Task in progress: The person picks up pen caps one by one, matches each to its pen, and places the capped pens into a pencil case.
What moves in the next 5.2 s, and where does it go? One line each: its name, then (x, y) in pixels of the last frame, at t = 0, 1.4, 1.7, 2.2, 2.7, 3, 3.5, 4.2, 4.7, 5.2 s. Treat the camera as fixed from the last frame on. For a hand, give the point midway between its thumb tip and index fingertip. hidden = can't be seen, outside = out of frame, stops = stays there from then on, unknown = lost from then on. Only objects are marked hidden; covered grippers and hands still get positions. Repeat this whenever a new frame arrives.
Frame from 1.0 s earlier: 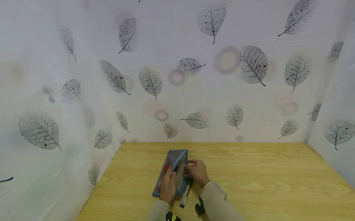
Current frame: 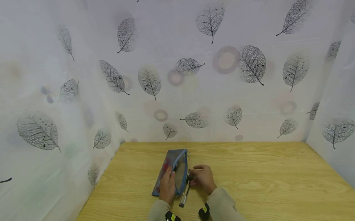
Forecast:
clear pen with black cap: (187, 190) (189, 189) (191, 191) (192, 190) (192, 186) (193, 186) (193, 185) (187, 177) (183, 172) (180, 173)
right hand: (191, 171) (190, 179) (190, 181) (190, 178) (193, 174) (194, 174) (195, 174) (189, 165) (185, 162) (185, 163)

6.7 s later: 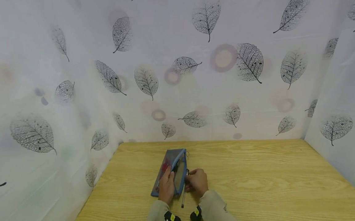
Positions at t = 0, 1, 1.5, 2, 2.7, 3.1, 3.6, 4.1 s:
clear pen with black cap: (185, 188) (188, 188) (192, 184) (193, 181) (188, 175) (183, 173) (179, 173) hidden
right hand: (187, 177) (186, 177) (189, 172) (192, 172) (186, 167) (182, 166) (182, 165) unknown

